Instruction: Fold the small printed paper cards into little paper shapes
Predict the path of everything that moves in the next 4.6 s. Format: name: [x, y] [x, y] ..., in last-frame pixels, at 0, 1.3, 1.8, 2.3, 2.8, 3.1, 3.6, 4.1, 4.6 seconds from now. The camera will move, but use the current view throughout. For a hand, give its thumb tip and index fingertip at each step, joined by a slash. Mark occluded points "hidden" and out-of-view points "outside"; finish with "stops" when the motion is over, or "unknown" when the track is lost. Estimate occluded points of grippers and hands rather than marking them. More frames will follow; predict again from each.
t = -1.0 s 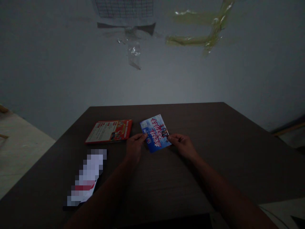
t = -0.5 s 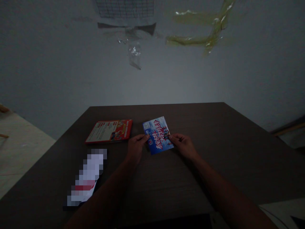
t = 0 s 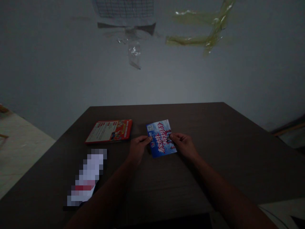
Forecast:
blue printed paper card: [161, 137] [165, 142] [165, 144] [166, 146] [162, 140] [162, 139] [163, 138] [161, 140] [161, 140]
left hand: [152, 138]/[152, 139] [156, 141]/[156, 142] [156, 142]/[156, 145] [157, 143]/[156, 145] [154, 139]/[153, 141] [153, 139]/[153, 140] [153, 138]/[153, 138] [155, 141]/[154, 143] [155, 141]/[154, 139]
right hand: [170, 136]/[169, 138] [173, 134]/[171, 138] [175, 132]/[172, 136] [176, 131]/[173, 136] [171, 137]/[169, 138] [169, 139]/[169, 141] stops

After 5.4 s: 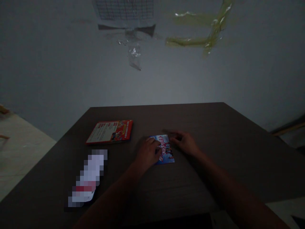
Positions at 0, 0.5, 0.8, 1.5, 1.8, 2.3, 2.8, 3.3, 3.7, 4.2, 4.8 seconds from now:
blue printed paper card: [162, 148] [162, 148] [162, 148] [162, 148] [162, 148] [162, 148] [162, 145] [162, 141] [165, 136] [164, 136] [168, 133]
left hand: [161, 149]/[161, 146] [165, 154]/[170, 151] [165, 153]/[170, 151] [165, 153]/[168, 151] [165, 153]/[168, 151] [168, 163]/[169, 150] [169, 160]/[169, 154] [163, 146]/[165, 145] [158, 143]/[157, 137] [162, 143]/[164, 151] [159, 141]/[162, 144]
right hand: [171, 139]/[169, 134] [170, 147]/[167, 142] [170, 147]/[168, 142] [172, 157]/[168, 138] [173, 162]/[167, 134] [175, 165]/[168, 133] [173, 161]/[168, 134] [171, 147]/[167, 145] [177, 138]/[175, 140] [173, 143]/[169, 144] [178, 137]/[173, 141]

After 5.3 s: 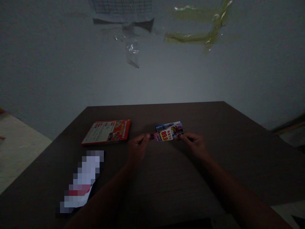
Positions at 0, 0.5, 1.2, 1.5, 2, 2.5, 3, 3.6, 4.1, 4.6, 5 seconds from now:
blue printed paper card: [168, 132] [163, 140] [158, 154] [158, 154] [161, 150] [160, 147] stops
left hand: [149, 135]/[153, 136] [158, 145]/[162, 141] [158, 142]/[160, 146] [158, 142]/[161, 147] [158, 141]/[160, 144] [156, 140]/[158, 141] stops
right hand: [180, 136]/[176, 139] [172, 149]/[167, 148] [169, 154]/[166, 156] [169, 154]/[169, 155] [171, 148]/[169, 147] [168, 143]/[167, 139] [169, 143]/[167, 139] [170, 142]/[169, 138] [170, 142]/[169, 140] stops

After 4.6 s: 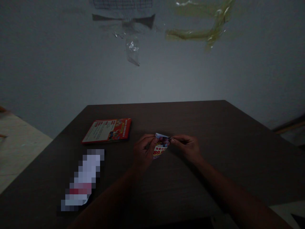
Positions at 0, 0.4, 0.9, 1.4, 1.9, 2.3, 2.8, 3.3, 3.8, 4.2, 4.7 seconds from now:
blue printed paper card: [161, 144] [161, 144] [163, 142] [166, 148] [166, 140] [167, 140] [166, 142] [163, 135] [162, 133] [167, 135] [160, 148]
left hand: [156, 140]/[159, 140] [156, 140]/[158, 139] [161, 148]/[162, 140] [158, 145]/[162, 140] [157, 143]/[159, 138] [160, 146]/[159, 136] [165, 153]/[164, 141] [162, 144]/[164, 145] [158, 140]/[156, 153] [143, 132]/[146, 142] [156, 142]/[159, 138]
right hand: [171, 142]/[171, 139] [172, 143]/[171, 139] [173, 142]/[172, 140] [172, 141]/[170, 140] [180, 137]/[178, 135] [180, 140]/[177, 135] [177, 144]/[172, 140] [174, 144]/[171, 142] [176, 137]/[174, 140] [181, 136]/[180, 141] [172, 153]/[169, 153]

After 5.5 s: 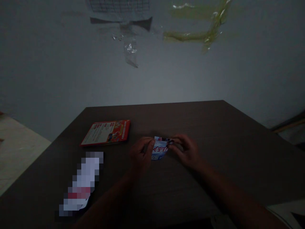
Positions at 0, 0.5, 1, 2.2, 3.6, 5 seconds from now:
blue printed paper card: [161, 148] [161, 149] [161, 148] [159, 148] [159, 148] [162, 156]
right hand: [170, 148]/[171, 139] [172, 145]/[170, 138] [172, 144]/[169, 140] [171, 145]/[170, 141] [172, 145]/[171, 142] [173, 144]/[179, 141]

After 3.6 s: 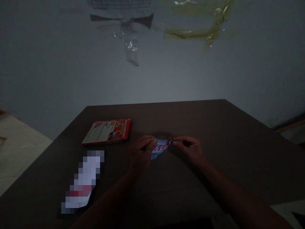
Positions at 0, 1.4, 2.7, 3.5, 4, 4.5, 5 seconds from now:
blue printed paper card: [161, 147] [163, 155] [164, 152] [161, 146] [166, 156] [170, 158] [171, 160]
left hand: [155, 142]/[158, 142] [155, 141]/[156, 145] [160, 144]/[162, 144] [149, 135]/[149, 136] [161, 143]/[162, 143] [163, 146]/[165, 147] [165, 146]/[167, 149]
right hand: [173, 144]/[172, 141] [174, 143]/[180, 140] [171, 149]/[179, 156] [176, 143]/[182, 146] [168, 146]/[164, 146] [171, 146]/[168, 146] [171, 146]/[167, 147]

